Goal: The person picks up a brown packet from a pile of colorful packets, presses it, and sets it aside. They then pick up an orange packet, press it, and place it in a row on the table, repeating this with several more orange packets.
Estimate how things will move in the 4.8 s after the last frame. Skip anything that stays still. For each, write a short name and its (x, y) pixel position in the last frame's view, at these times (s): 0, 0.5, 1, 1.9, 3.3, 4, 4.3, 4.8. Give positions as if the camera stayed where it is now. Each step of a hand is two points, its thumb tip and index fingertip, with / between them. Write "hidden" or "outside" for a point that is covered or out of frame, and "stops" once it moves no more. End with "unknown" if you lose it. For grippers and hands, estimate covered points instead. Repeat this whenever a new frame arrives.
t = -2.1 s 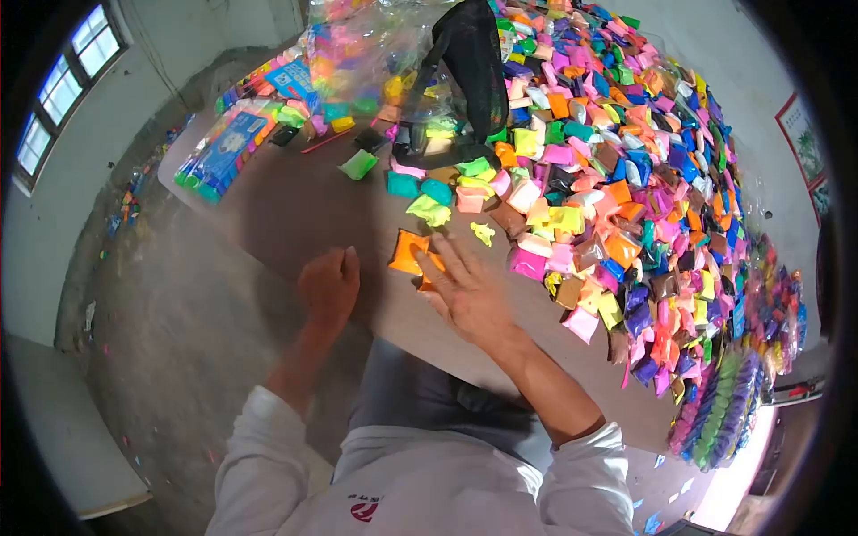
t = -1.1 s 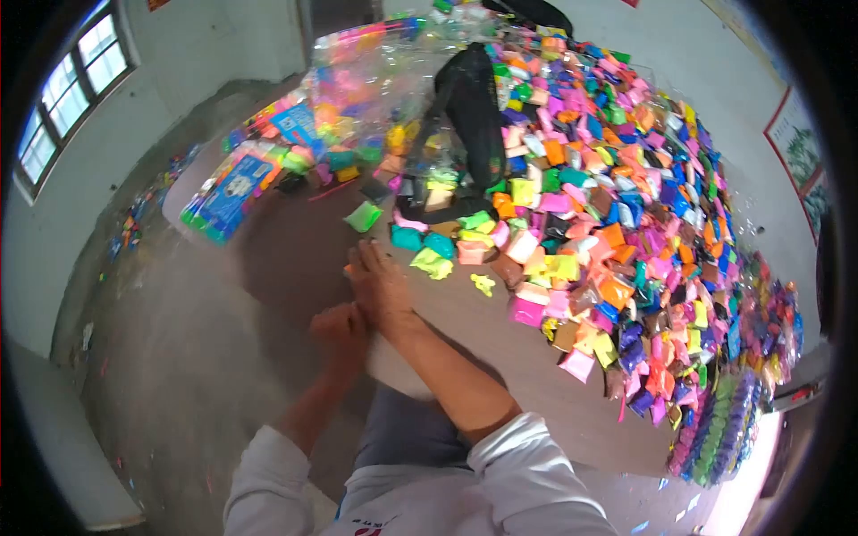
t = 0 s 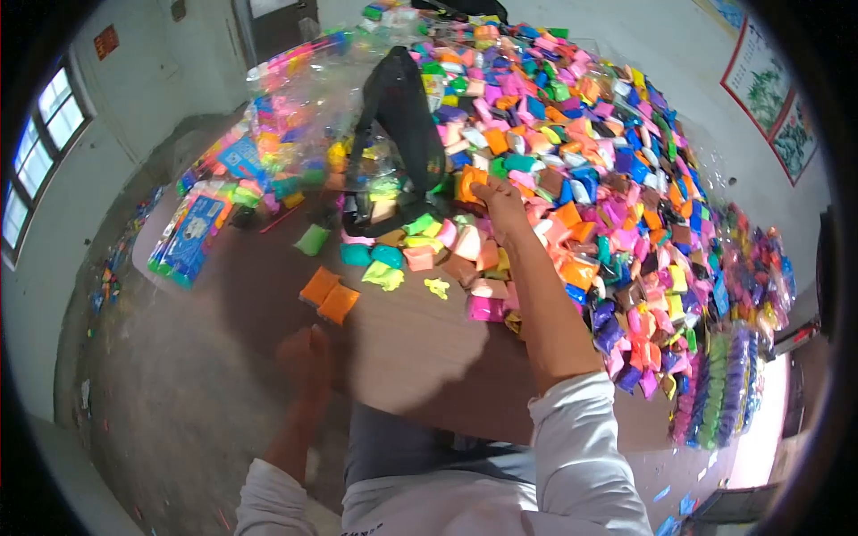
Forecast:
orange clay packet: (471, 185) (484, 350) (490, 371) stops
left hand: (317, 329)/(314, 344) (476, 354)/(471, 367) (486, 378)/(477, 380) (482, 377)/(473, 383) (479, 369)/(475, 378) (479, 372)/(473, 379) stops
right hand: (470, 190)/(469, 190) (491, 354)/(481, 339) (498, 369)/(492, 356) (512, 364)/(500, 361) (492, 391)/(485, 390) (496, 368)/(493, 362) (507, 368)/(504, 362) (520, 367)/(516, 368)

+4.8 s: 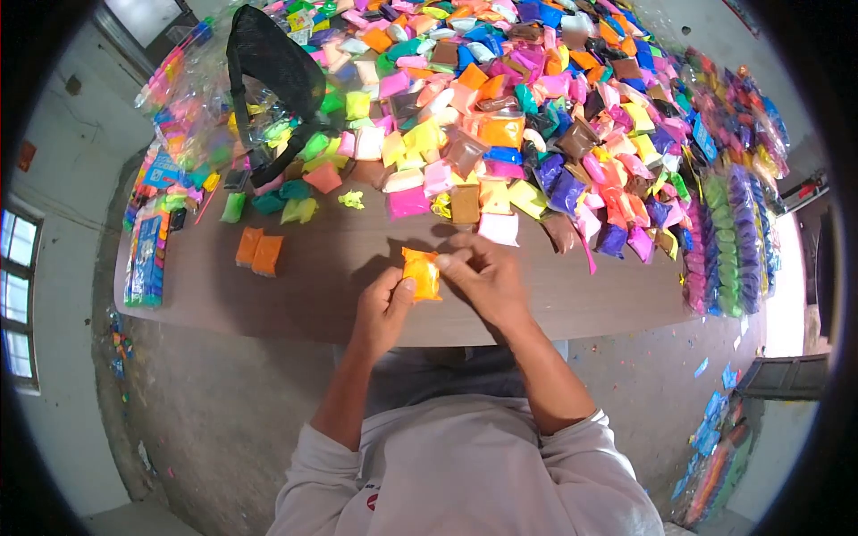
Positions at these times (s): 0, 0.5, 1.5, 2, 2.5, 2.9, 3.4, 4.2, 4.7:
orange clay packet: (421, 273) (412, 284) (417, 284) (418, 291) (423, 290) (420, 292) (434, 284) (407, 268) (416, 268)
left hand: (410, 280)/(410, 287) (421, 290)/(419, 282) (419, 290)/(416, 286) (426, 297)/(411, 297) (428, 300)/(413, 297) (428, 303)/(413, 298) (411, 300)/(405, 286) (388, 277)/(398, 288) (410, 289)/(414, 290)
right hand: (451, 254)/(452, 257) (431, 279)/(436, 277) (417, 278)/(415, 270) (430, 270)/(428, 263) (459, 248)/(454, 257) (438, 269)/(443, 263) (447, 293)/(443, 267) (424, 270)/(418, 262) (430, 285)/(419, 279)

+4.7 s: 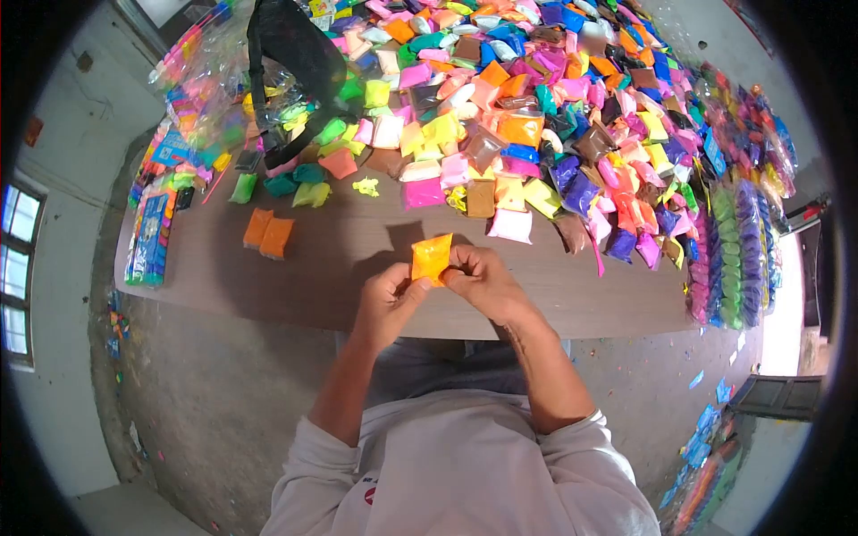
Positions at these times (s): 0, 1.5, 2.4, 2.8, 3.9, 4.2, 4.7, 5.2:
orange clay packet: (430, 259) (403, 258) stops
left hand: (424, 279)/(426, 280) (405, 258)/(421, 274) (405, 256)/(421, 277) (403, 259)/(422, 270) (402, 258)/(419, 279) (404, 257)/(417, 286) (404, 257)/(413, 293) (405, 257)/(417, 287)
right hand: (443, 276)/(433, 269) (432, 286)/(423, 274) stops

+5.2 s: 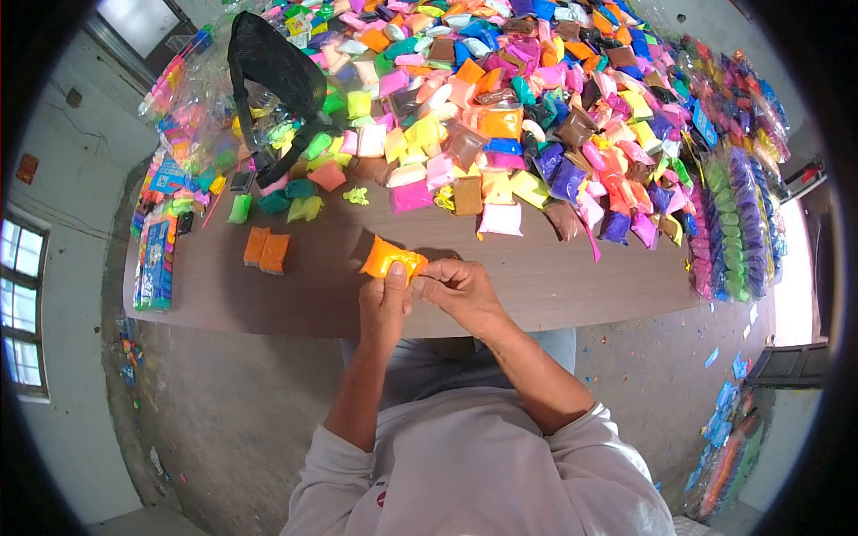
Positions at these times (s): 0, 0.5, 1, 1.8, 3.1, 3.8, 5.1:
orange clay packet: (394, 260) (394, 262) (392, 260) (397, 262) (408, 273) stops
left hand: (395, 260)/(411, 288) (395, 263)/(411, 286) (395, 261)/(412, 276) (402, 266)/(413, 283) (410, 269)/(420, 279) stops
right hand: (418, 283)/(411, 280) (417, 285)/(411, 281) (420, 280)/(410, 278) (422, 275)/(417, 282) (437, 279)/(434, 260) (436, 276)/(432, 269) (587, 266)/(596, 247)

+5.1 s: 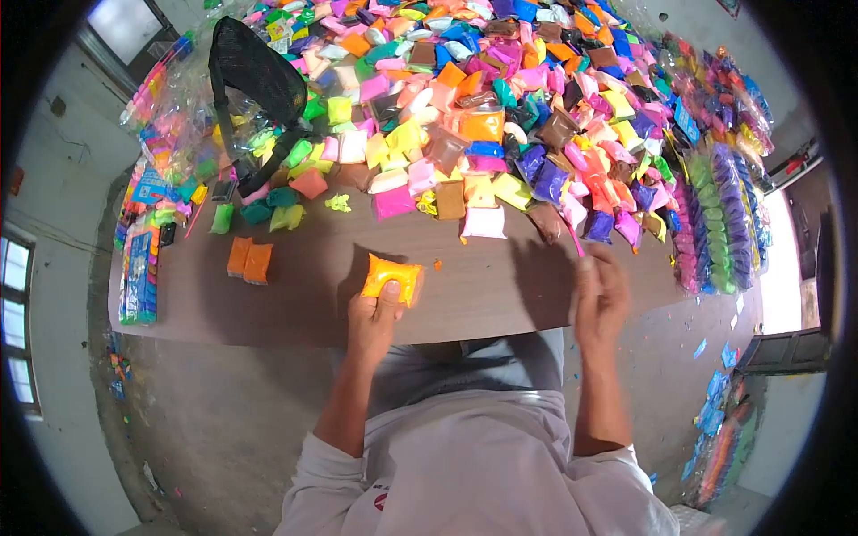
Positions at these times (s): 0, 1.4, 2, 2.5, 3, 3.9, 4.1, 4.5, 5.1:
orange clay packet: (391, 279) (281, 264) (273, 261) (266, 258) stops
orange clay packet: (450, 76) (450, 76) (450, 76) (450, 76) (442, 132) (422, 269) (418, 271) (420, 273) (404, 254)
left hand: (391, 280)/(404, 291) (300, 306)/(304, 323) (315, 312)/(316, 326) (317, 306)/(316, 314) (325, 300)/(322, 316) (396, 262)/(408, 279) (388, 263)/(405, 283) (402, 269)/(410, 279) (383, 276)/(391, 287)
right hand: (572, 267)/(581, 247) (287, 272)/(280, 251) (242, 282)/(230, 268) (265, 212)/(258, 201) (443, 70)/(452, 64) (430, 254)/(421, 254) (431, 252)/(422, 263) (426, 254)/(420, 260) (394, 245)/(394, 227)

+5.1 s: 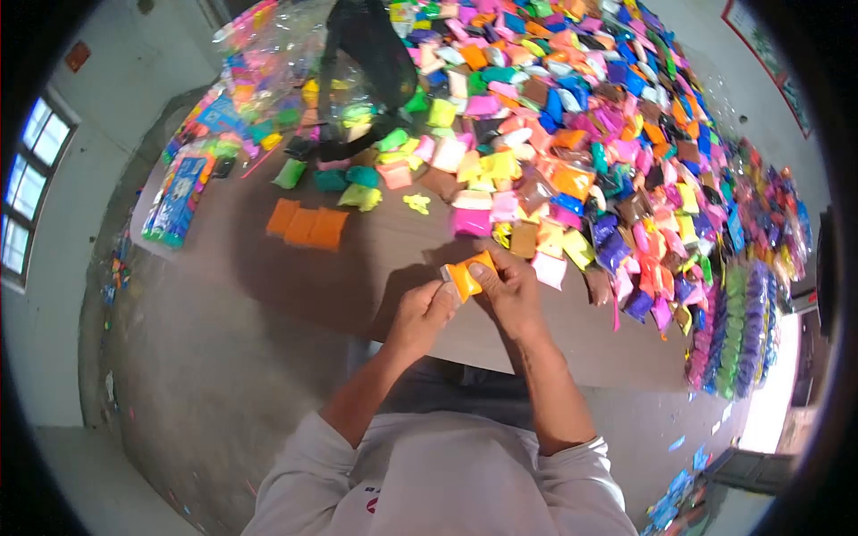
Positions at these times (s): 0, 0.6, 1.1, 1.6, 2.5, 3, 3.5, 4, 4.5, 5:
orange clay packet: (471, 275) (355, 239) (354, 231) stops
orange clay packet: (572, 181) (572, 181) (572, 181) (575, 183) (481, 303) (479, 313) (464, 326) (418, 274) (392, 245) (386, 235)
left hand: (448, 290)/(449, 301) (364, 290)/(360, 307) (371, 294)/(363, 312) (371, 294)/(368, 307) (473, 300)/(472, 313) (471, 306)/(469, 318) (451, 291)/(456, 314) (333, 267)/(341, 294) (351, 277)/(350, 298) (358, 281)/(353, 302)
right hand: (471, 264)/(471, 246) (359, 239)/(358, 215) (371, 232)/(377, 214) (576, 188)/(583, 161) (490, 316)/(500, 284) (503, 308)/(494, 287) (475, 341)/(462, 309) (426, 280)/(432, 249) (391, 252)/(400, 228) (396, 257)/(398, 230)

